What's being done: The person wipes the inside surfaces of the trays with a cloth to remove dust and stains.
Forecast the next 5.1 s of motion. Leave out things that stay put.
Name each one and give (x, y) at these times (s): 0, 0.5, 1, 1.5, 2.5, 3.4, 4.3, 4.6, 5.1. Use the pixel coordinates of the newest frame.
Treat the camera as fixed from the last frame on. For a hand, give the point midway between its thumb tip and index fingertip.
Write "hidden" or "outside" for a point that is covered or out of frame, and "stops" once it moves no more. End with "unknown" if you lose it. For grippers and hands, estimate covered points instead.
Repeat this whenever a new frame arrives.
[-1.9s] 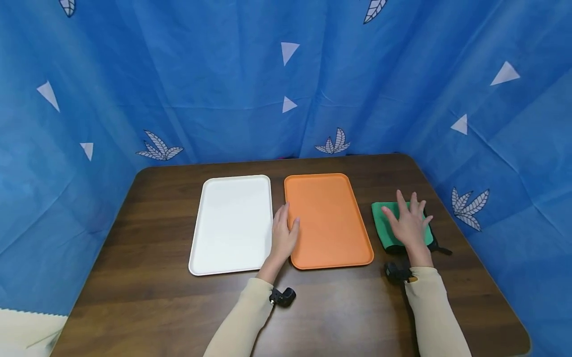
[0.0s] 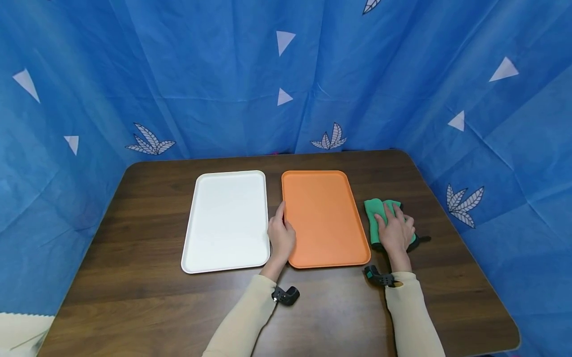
orange tray: (323, 216) (325, 218) (324, 218) (323, 213) (325, 207) (328, 201) stops
green cloth with black trim: (389, 224) (386, 224) (386, 223) (385, 221) (394, 201) (356, 162) (326, 167) (313, 170) (313, 170)
right hand: (384, 210) (383, 211) (381, 211) (383, 211) (396, 187) (354, 140) (319, 145) (303, 149) (300, 150)

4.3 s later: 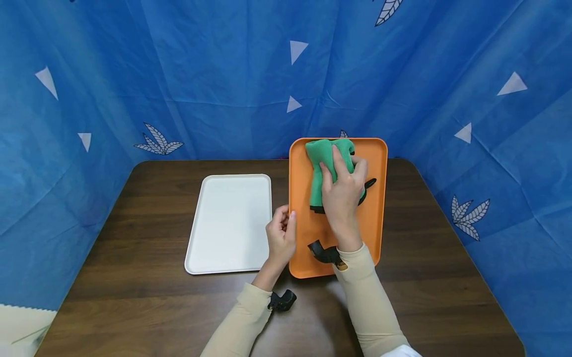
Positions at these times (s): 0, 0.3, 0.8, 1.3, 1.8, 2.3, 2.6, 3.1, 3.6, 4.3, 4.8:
green cloth with black trim: (334, 176) (322, 179) (322, 178) (333, 179) (356, 179) (362, 179) (359, 181) (345, 184) (326, 189) (320, 192) (334, 190)
right hand: (328, 153) (312, 157) (308, 158) (323, 158) (353, 155) (361, 157) (357, 159) (340, 161) (316, 168) (306, 173) (324, 169)

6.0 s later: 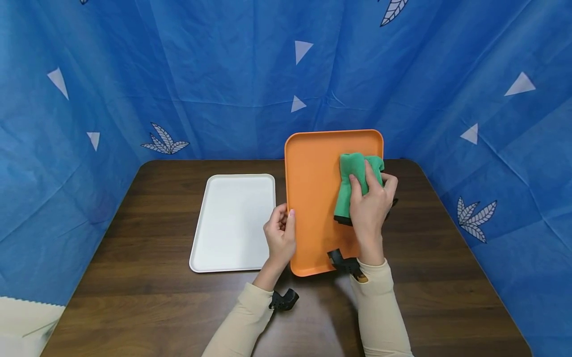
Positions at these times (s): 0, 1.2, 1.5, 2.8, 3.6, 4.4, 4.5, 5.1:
green cloth with black trim: (361, 188) (320, 201) (319, 202) (343, 200) (362, 199) (346, 203) (343, 204) (320, 212)
right hand: (361, 167) (309, 180) (306, 181) (334, 178) (359, 177) (339, 182) (335, 183) (307, 191)

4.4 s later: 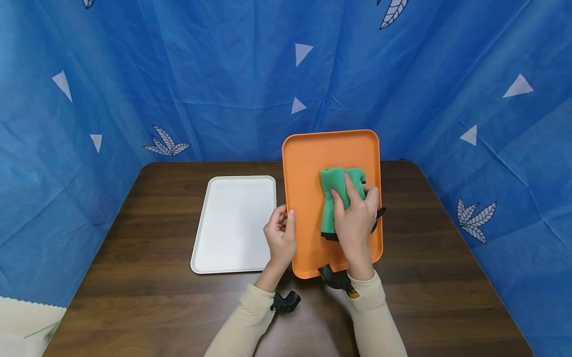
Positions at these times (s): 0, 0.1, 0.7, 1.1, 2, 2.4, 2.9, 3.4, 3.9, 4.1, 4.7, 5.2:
green cloth with black trim: (347, 203) (343, 204) (320, 212) (320, 213) (340, 211) (357, 209) (365, 208) (357, 210) (339, 214) (332, 215) (321, 221) (338, 220)
right hand: (339, 182) (335, 183) (308, 192) (306, 193) (330, 190) (353, 188) (363, 187) (354, 190) (332, 193) (322, 195) (308, 202) (327, 200)

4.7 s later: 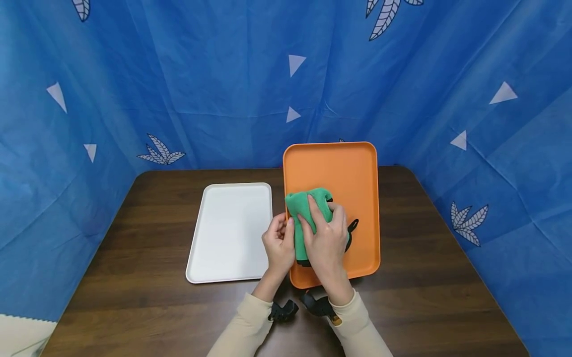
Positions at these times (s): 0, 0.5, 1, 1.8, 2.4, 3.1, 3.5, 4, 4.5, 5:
green cloth with black trim: (317, 225) (334, 224) (355, 221) (359, 219) (342, 223) (318, 228) (317, 229) (329, 226) (353, 223) (361, 223)
right hand: (304, 207) (322, 204) (348, 200) (353, 200) (333, 202) (305, 209) (302, 211) (316, 208) (345, 202) (355, 202)

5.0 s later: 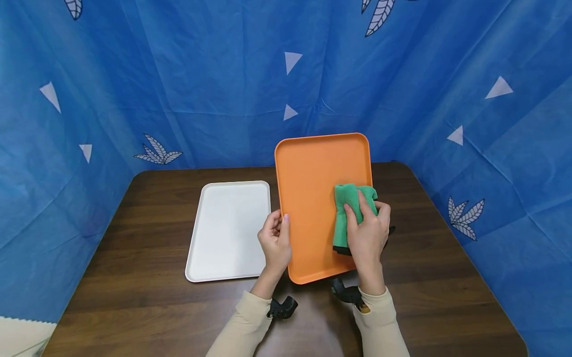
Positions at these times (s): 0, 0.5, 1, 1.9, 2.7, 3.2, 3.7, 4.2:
green cloth with black trim: (359, 219) (355, 222) (337, 226) (318, 231) (340, 229) (360, 225) (359, 227) (347, 231)
right hand: (353, 198) (347, 201) (327, 206) (302, 214) (328, 211) (354, 205) (352, 207) (338, 210)

